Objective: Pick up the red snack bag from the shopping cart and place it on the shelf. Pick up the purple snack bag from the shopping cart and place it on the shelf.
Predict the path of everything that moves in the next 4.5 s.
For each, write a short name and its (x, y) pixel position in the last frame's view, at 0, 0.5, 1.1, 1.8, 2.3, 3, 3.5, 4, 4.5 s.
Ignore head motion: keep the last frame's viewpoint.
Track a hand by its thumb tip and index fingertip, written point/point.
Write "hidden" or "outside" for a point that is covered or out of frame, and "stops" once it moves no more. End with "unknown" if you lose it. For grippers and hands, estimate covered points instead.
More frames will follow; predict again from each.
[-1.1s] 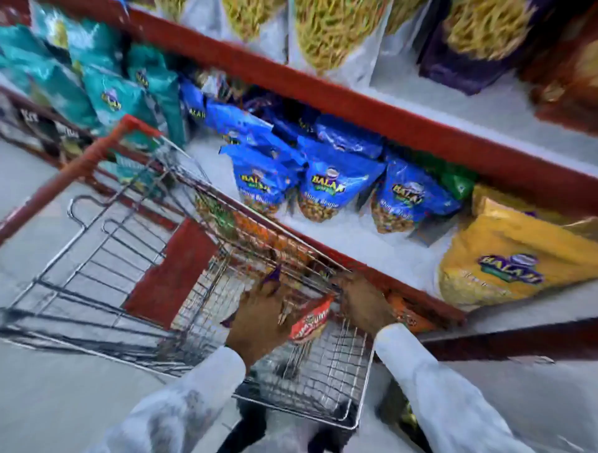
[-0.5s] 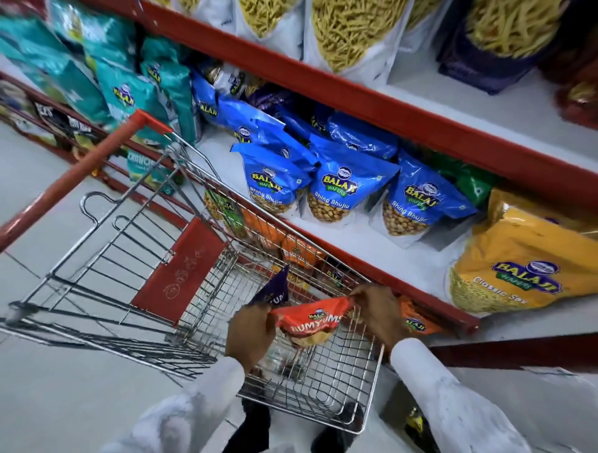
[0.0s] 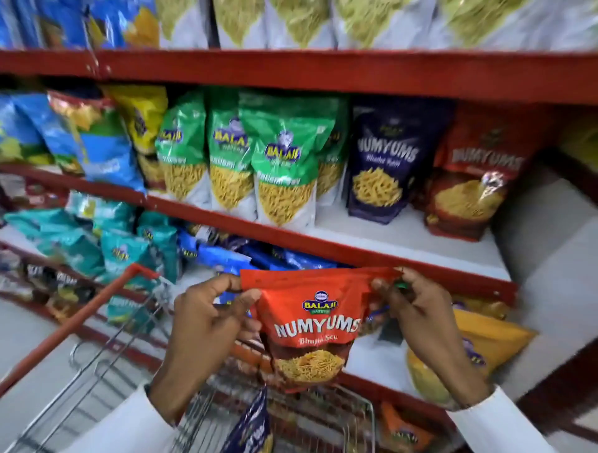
red Numyums snack bag: (313, 325) (446, 199) (498, 191) (488, 184) stops
purple Numyums snack bag: (251, 429) (251, 429) (251, 429) (251, 429) (251, 429) (242, 429) (301, 298) (382, 180) (383, 176)
left hand: (255, 293)/(257, 291) (364, 133)/(362, 133) (434, 141)/(443, 142) (317, 295)/(311, 255) (220, 443)/(208, 416) (206, 416)/(204, 421) (241, 253)/(239, 256) (329, 127)/(334, 126) (338, 157)/(331, 138)
right hand: (377, 282)/(375, 287) (538, 129)/(541, 133) (569, 146)/(571, 145) (365, 295)/(377, 253) (270, 405)/(255, 373) (283, 393)/(276, 394) (358, 257)/(357, 255) (463, 136)/(455, 121) (458, 149)/(468, 130)

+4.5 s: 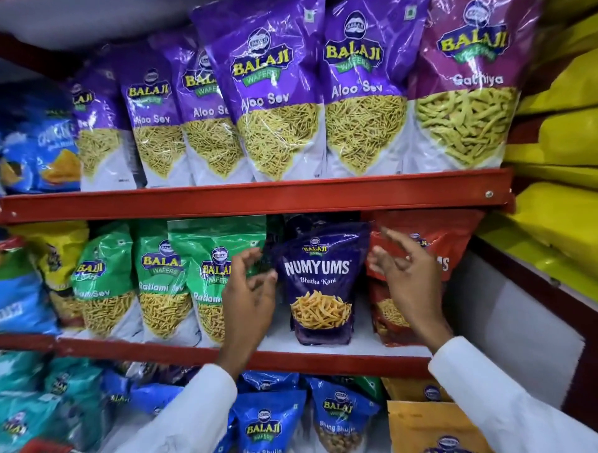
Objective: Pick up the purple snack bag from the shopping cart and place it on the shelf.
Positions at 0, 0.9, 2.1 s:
red Numyums snack bag: (416, 271) (416, 271) (428, 285)
left hand: (273, 272)/(263, 255) (311, 343)/(294, 318) (419, 346)/(384, 323)
right hand: (378, 250)/(381, 232) (364, 340)/(353, 315) (458, 345)/(453, 320)

